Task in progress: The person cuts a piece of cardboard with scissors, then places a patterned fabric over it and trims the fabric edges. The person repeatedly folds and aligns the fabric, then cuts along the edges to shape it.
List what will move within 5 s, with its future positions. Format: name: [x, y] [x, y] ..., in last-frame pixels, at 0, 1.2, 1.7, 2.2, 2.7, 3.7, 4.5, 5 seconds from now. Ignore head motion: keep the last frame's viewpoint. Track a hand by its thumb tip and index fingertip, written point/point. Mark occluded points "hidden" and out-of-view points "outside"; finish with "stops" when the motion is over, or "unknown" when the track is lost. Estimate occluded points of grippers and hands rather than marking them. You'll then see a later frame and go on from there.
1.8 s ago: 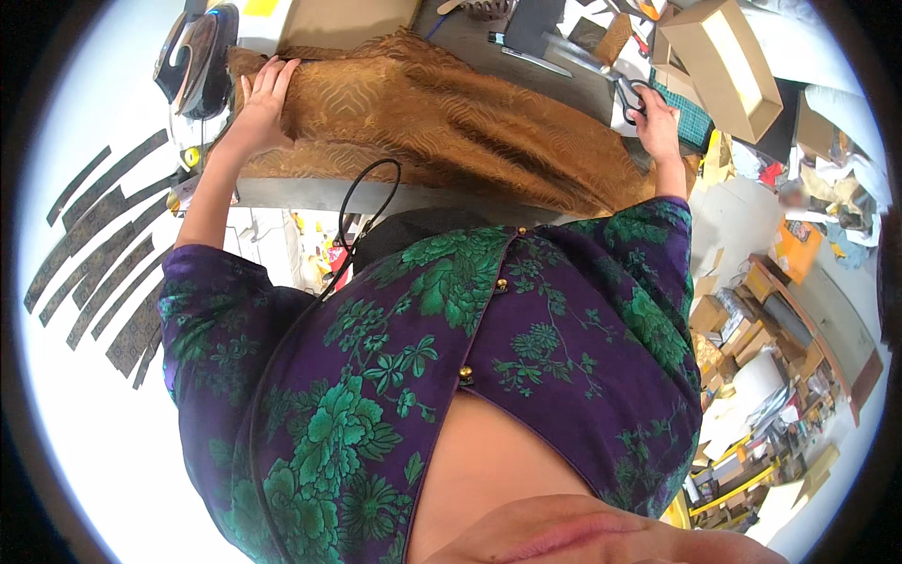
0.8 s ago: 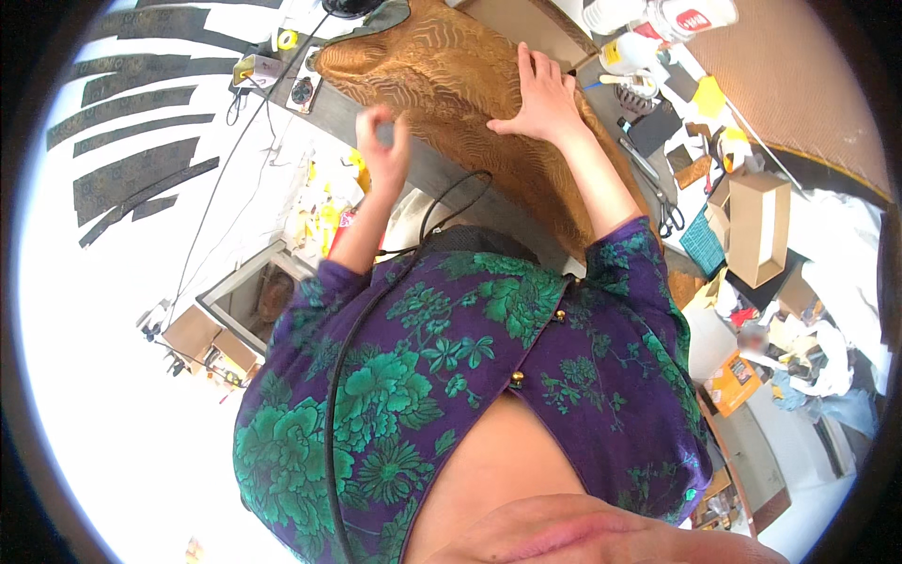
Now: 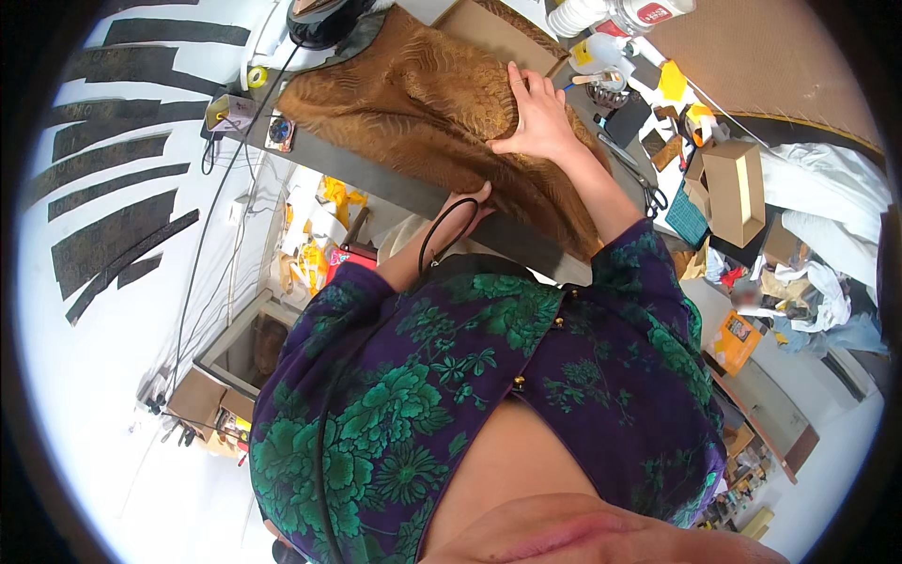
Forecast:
golden-brown patterned fabric: [444, 116] [663, 155] [671, 158] [618, 117] [576, 173] [566, 139] [649, 186] [709, 109]
left hand: [489, 182]/[491, 174] [610, 203]/[653, 152] [691, 34]/[668, 20] unknown

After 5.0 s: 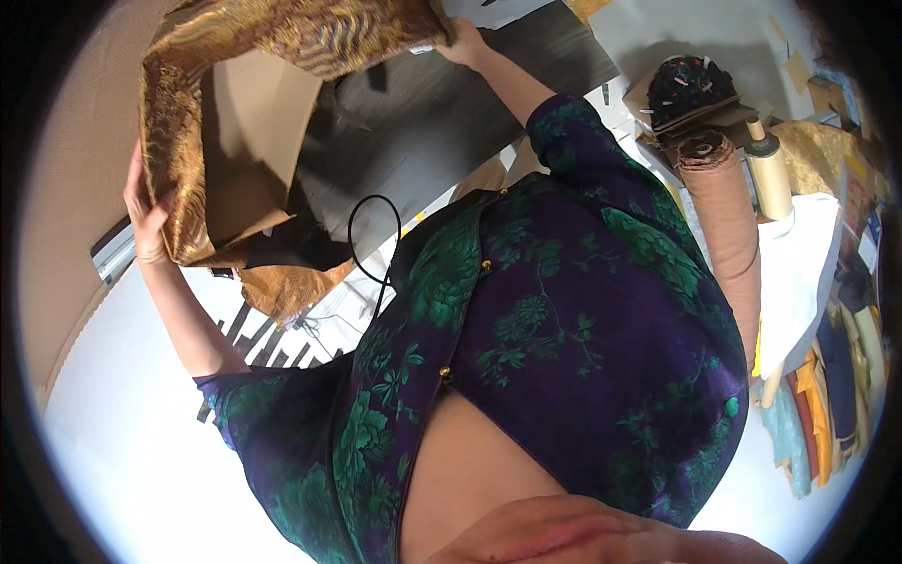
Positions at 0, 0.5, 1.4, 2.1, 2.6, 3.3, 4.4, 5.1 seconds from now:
golden-brown patterned fabric: [240, 35] [207, 58] [323, 145] [335, 177] [324, 193] [314, 190] [311, 201] [312, 198]
large black-handled scissors: hidden hidden [622, 98] [576, 80] [548, 45] [546, 6] [393, 91] [396, 95]
left hand: [168, 195]/[151, 132] [167, 192]/[153, 120] [387, 194]/[374, 141] [445, 155]/[451, 152] [403, 137]/[407, 132] [377, 120]/[377, 112] [392, 158]/[407, 158] [407, 152]/[410, 150]
right hand: [432, 34]/[426, 32] [387, 36]/[380, 32] [593, 136]/[610, 130] [554, 112]/[569, 100] [545, 100]/[555, 84] [552, 65]/[571, 57] [411, 135]/[429, 95] [413, 132]/[426, 99]

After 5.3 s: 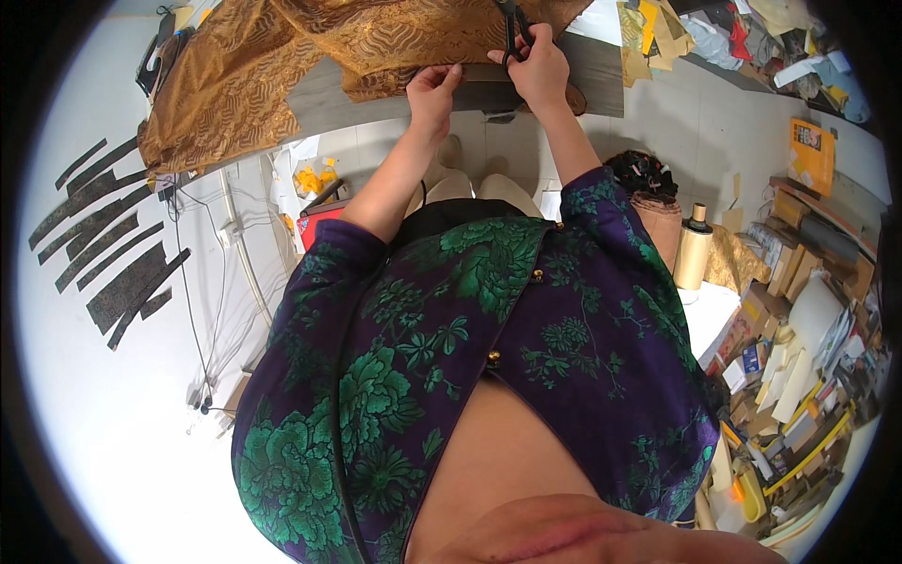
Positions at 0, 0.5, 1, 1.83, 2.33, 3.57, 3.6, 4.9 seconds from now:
golden-brown patterned fabric: [359, 31] [390, 29] [427, 20] [428, 18] [437, 18] [443, 18] [446, 19] [453, 19]
large black-handled scissors: [510, 20] [611, 98] [535, 177] [526, 157] [524, 149] stops
left hand: [457, 68]/[457, 68] [495, 81]/[497, 63] [507, 82]/[511, 78] [500, 89]/[501, 89] [506, 91]/[506, 93] [513, 100]/[509, 106] [513, 103]/[509, 109] [521, 110]/[535, 92]
right hand: [489, 52]/[527, 40] [585, 126]/[593, 121] [534, 216]/[523, 204] [524, 183]/[512, 173] [519, 179]/[508, 170] [523, 179]/[510, 172] stops

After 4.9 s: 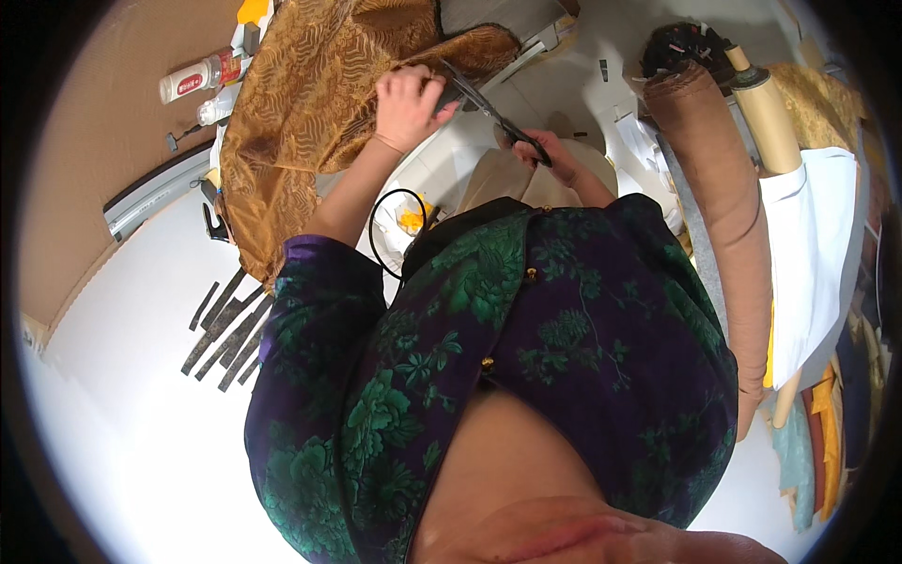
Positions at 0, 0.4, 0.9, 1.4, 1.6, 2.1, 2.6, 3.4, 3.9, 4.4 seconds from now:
large black-handled scissors: [496, 116] [494, 113] [491, 113] [490, 116] [490, 118] [484, 110] [479, 104] [478, 108] [470, 103] [462, 97]
left hand: [447, 97]/[436, 76] [443, 97]/[442, 88] [440, 99]/[439, 91] [438, 100]/[437, 94] [438, 101]/[436, 96] [437, 98]/[431, 89] [399, 59]/[361, 25] [399, 59]/[359, 26] unknown
right hand: [515, 145]/[503, 146] [511, 143]/[501, 143] [506, 146]/[500, 145] [506, 153]/[502, 153] [506, 154]/[501, 152] [500, 137]/[491, 140] [498, 121]/[484, 131] [493, 134]/[484, 137] [486, 132]/[477, 134] [475, 118]/[466, 127]

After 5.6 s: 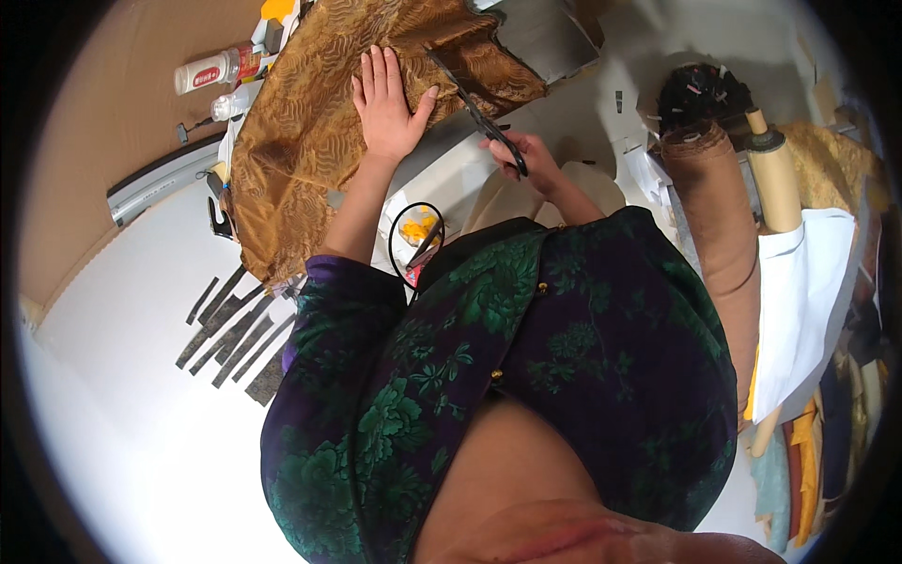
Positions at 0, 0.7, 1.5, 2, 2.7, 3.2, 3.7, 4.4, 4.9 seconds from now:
golden-brown patterned fabric: [341, 96] hidden hidden [325, 109] [325, 119] [329, 107] [333, 97] stops
large black-handled scissors: [478, 116] [477, 102] [470, 81] [469, 83] [476, 69] [496, 16] outside stops
right hand: [488, 144]/[483, 150] [487, 127]/[481, 136] [481, 110]/[477, 117] [479, 109]/[475, 120] [498, 88]/[494, 104] [526, 18]/[531, 26] outside stops

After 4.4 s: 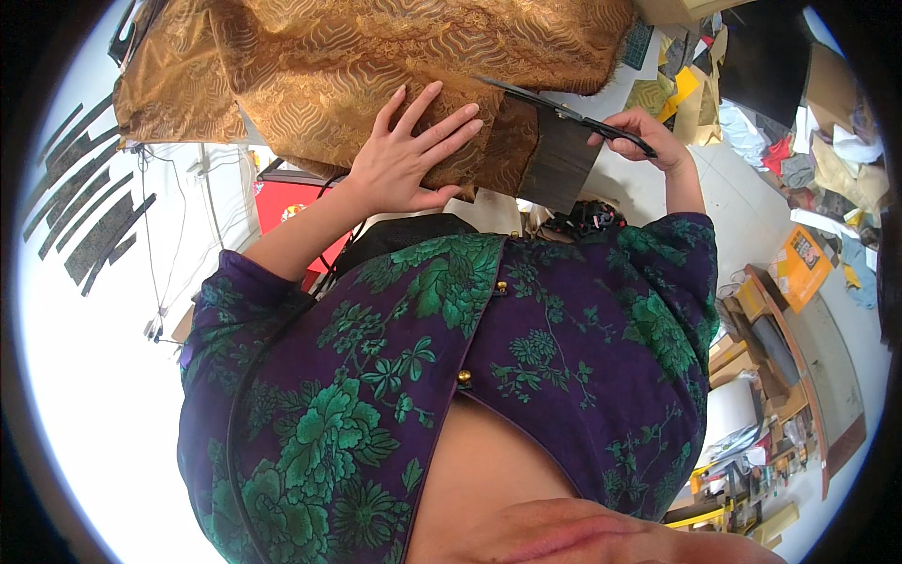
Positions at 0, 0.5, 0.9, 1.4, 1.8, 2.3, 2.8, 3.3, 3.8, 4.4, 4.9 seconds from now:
large black-handled scissors: [569, 114] [572, 114] [555, 112] [549, 108] [551, 110] [550, 110] [553, 113] [556, 115] [541, 108] [527, 101] [517, 99]
right hand: [612, 148]/[594, 143] [613, 150]/[599, 142] [596, 147]/[575, 138] [590, 136]/[574, 138] [591, 140]/[573, 137] [590, 143]/[574, 139] unknown

